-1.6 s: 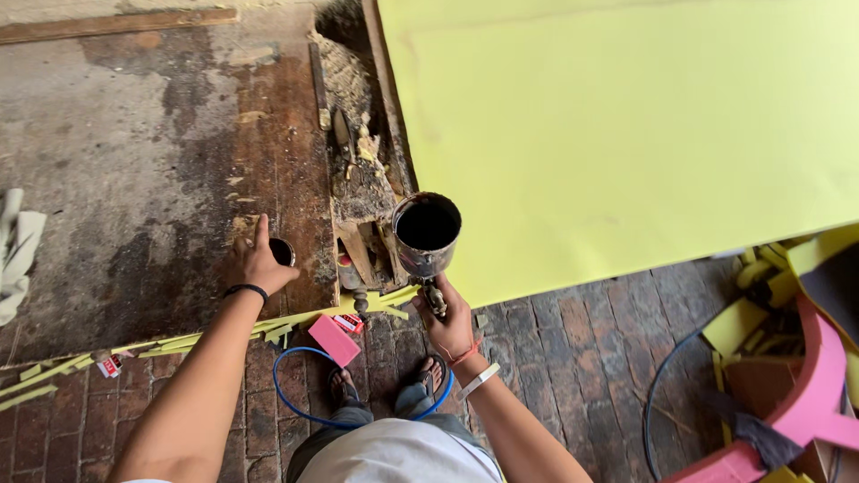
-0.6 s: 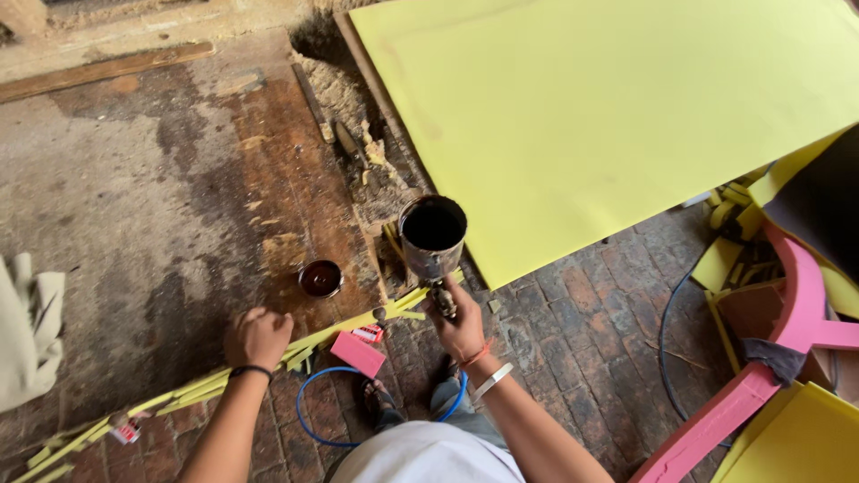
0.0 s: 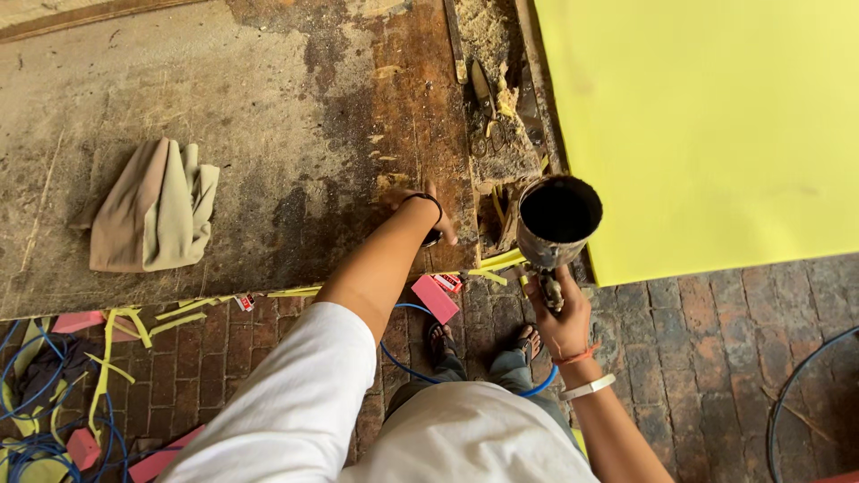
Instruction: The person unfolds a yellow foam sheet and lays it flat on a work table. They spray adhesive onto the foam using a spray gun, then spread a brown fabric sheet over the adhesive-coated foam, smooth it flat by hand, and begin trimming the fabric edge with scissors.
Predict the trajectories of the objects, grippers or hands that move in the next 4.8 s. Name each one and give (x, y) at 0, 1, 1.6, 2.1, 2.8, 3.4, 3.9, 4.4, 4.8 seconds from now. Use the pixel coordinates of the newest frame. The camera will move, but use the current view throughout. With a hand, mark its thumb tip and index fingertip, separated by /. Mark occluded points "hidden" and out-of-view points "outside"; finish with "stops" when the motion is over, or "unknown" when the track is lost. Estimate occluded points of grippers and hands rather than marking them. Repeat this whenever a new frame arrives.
metal spray gun: (553, 244) (540, 211) (536, 220) (497, 229) (561, 191) (590, 102) (529, 87) (514, 97) (519, 91)
round metal lid: (431, 237) (555, 160) (538, 180) (493, 196) (573, 138) (578, 66) (521, 51) (507, 64) (516, 52)
left hand: (449, 247)/(428, 181) (582, 204)/(530, 159) (553, 233)/(530, 145) (556, 162)/(537, 84) (572, 171)/(537, 57) (569, 57)/outside (487, 153)/(479, 146) (468, 181)/(465, 175) (472, 198)/(469, 194)
right hand: (529, 283)/(544, 259) (518, 259)/(536, 231) (517, 264)/(539, 229) (493, 269)/(515, 233) (537, 239)/(565, 207) (559, 174)/(580, 141) (512, 149)/(531, 120) (504, 157)/(525, 129) (507, 152)/(526, 124)

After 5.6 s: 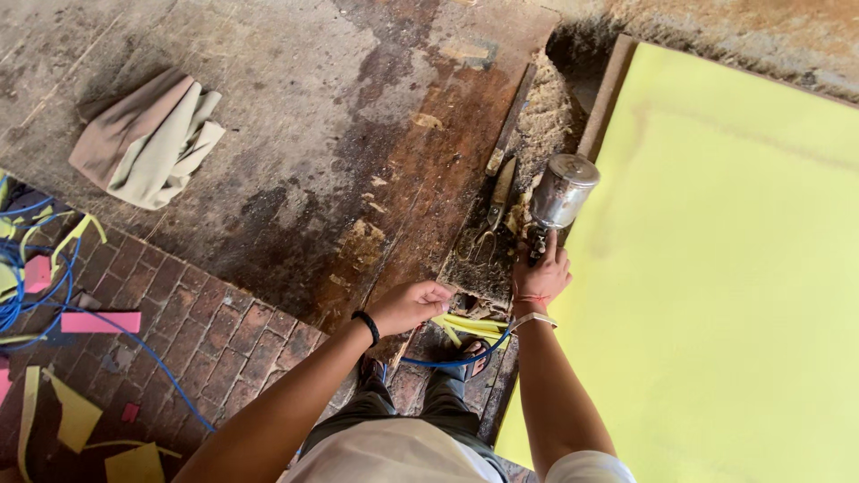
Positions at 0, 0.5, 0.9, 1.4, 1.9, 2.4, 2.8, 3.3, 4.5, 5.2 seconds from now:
round metal lid: (573, 170) (555, 168) (557, 188) stops
brown fabric sheet: (148, 141) (148, 141) (148, 141) (163, 130) (373, 400) outside outside outside (822, 331) outside
left hand: (445, 307)/(447, 298) (414, 286)/(413, 274) (239, 196)/(186, 175) (184, 160)/(146, 125) (326, 390)/(351, 306) outside outside outside outside (722, 343)/(684, 312)
right hand: (522, 245)/(553, 229) (513, 247)/(547, 230) (418, 257)/(435, 234) (292, 245)/(310, 208) (409, 413)/(435, 391) outside outside outside (828, 435)/(802, 414) outside

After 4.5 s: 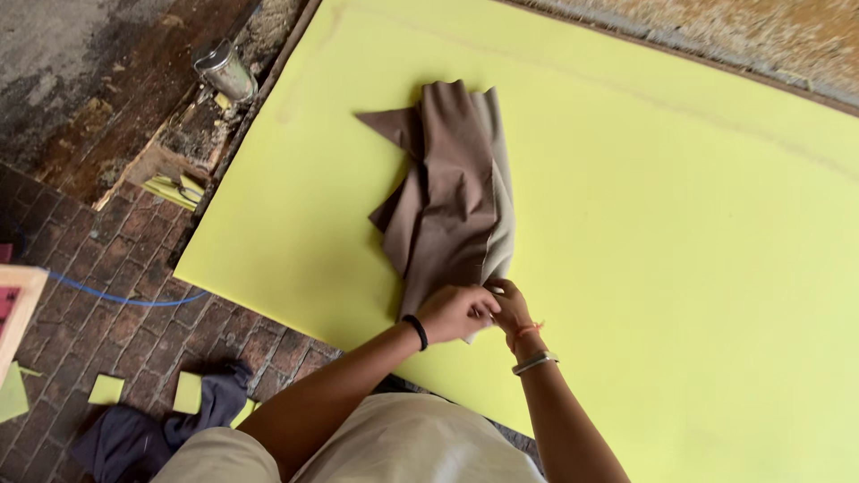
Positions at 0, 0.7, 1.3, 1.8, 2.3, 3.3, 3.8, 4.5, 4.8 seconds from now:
brown fabric sheet: (450, 195) (519, 231) (511, 258) (516, 203) (401, 224) (400, 233) (414, 254) (423, 257) (436, 265)
left hand: (487, 314)/(491, 303) (413, 222)/(396, 202) (311, 233)/(307, 220) (268, 69)/(262, 46) (194, 220)/(180, 184) (207, 209)/(208, 215) (240, 242)/(236, 243) (229, 241)/(224, 243) (238, 249)/(229, 250)
right hand: (484, 292)/(482, 283) (638, 259)/(630, 281) (649, 373)/(620, 338) (688, 280)/(675, 259) (594, 348)/(601, 328) (523, 376)/(534, 369) (500, 379)/(507, 382) (502, 396)/(515, 393) (499, 395)/(513, 403)

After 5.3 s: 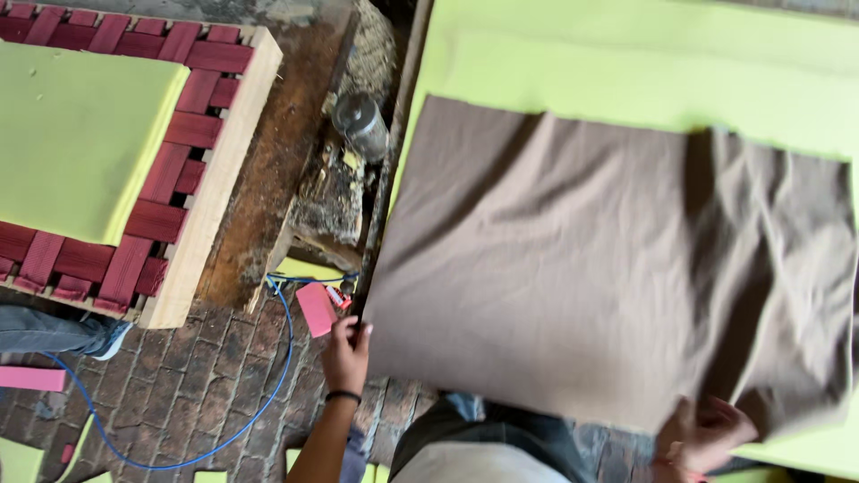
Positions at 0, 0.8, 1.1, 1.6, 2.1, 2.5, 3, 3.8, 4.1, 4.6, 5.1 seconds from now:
brown fabric sheet: (611, 268) (508, 235) (502, 230) (488, 228) (609, 272) (609, 272) (611, 255) (678, 238) (733, 242) (813, 291) outside
left hand: (370, 326)/(353, 318) (369, 318)/(358, 326) (370, 318)/(360, 326) (367, 322)/(348, 321) (494, 317)/(485, 278) (655, 340)/(660, 311) outside outside outside outside outside
right hand: (681, 394)/(711, 395) (452, 110)/(455, 105) (434, 94)/(431, 91) (428, 101)/(430, 92) (663, 314)/(673, 307) outside outside outside outside outside outside

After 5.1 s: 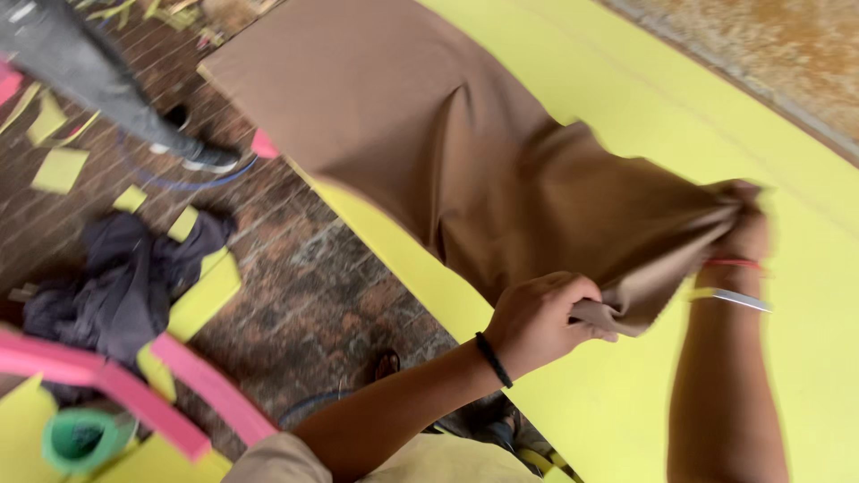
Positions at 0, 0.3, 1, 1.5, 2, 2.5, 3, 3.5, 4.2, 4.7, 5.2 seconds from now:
brown fabric sheet: (470, 168) (521, 185) (491, 165) (480, 150) (509, 223) (509, 259) (491, 232) (441, 229) stops
left hand: (590, 318)/(590, 304) (555, 320)/(561, 314) (510, 305)/(520, 295) (504, 287)/(532, 272) (518, 401)/(519, 396) (525, 419)/(529, 410) (527, 435)/(531, 430) (522, 368)/(520, 361) (482, 145)/(486, 118) (498, 120)/(503, 91) (414, 95)/(411, 69)
right hand: (738, 179)/(733, 180) (784, 204)/(800, 203) (758, 162)/(768, 142) (752, 109)/(744, 98) (724, 257)/(723, 246) (694, 251)/(697, 250) (699, 254)/(705, 253) (699, 264)/(713, 257) (488, 175)/(508, 151) (516, 136)/(548, 123) (481, 120)/(508, 95)

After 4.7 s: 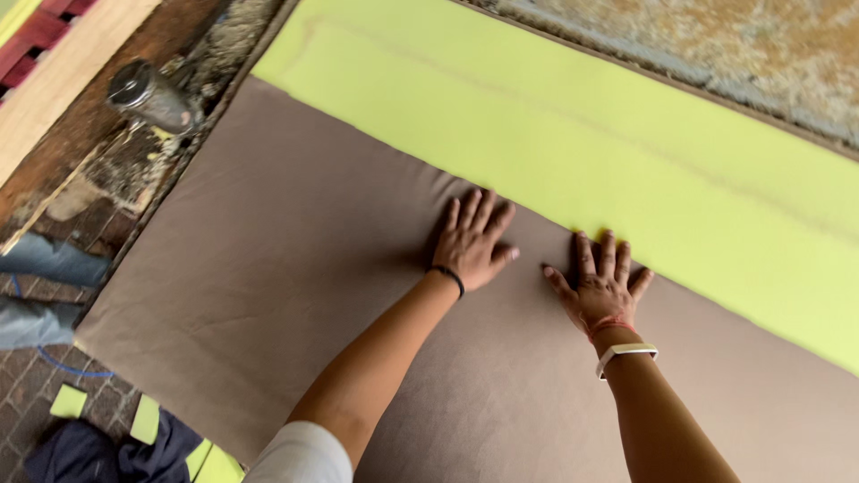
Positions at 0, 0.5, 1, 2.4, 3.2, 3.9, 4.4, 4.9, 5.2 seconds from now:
long thin metal blade: hidden hidden (168, 4) (168, 4) (210, 14) (336, 95) (321, 100) (334, 107) (396, 141)
left hand: (515, 252)/(507, 205) (383, 245)/(366, 203) (275, 206)/(255, 166) (162, 218)/(161, 213) (226, 82)/(227, 85) (339, 162)/(331, 123) (326, 135)/(299, 101) stops
right hand: (547, 270)/(582, 233) (490, 255)/(518, 211) (324, 156)/(349, 117) (300, 312)/(306, 298) (292, 187)/(304, 182) (392, 154)/(391, 147) (385, 132)/(385, 129) (400, 138)/(402, 140) (454, 166)/(452, 166)

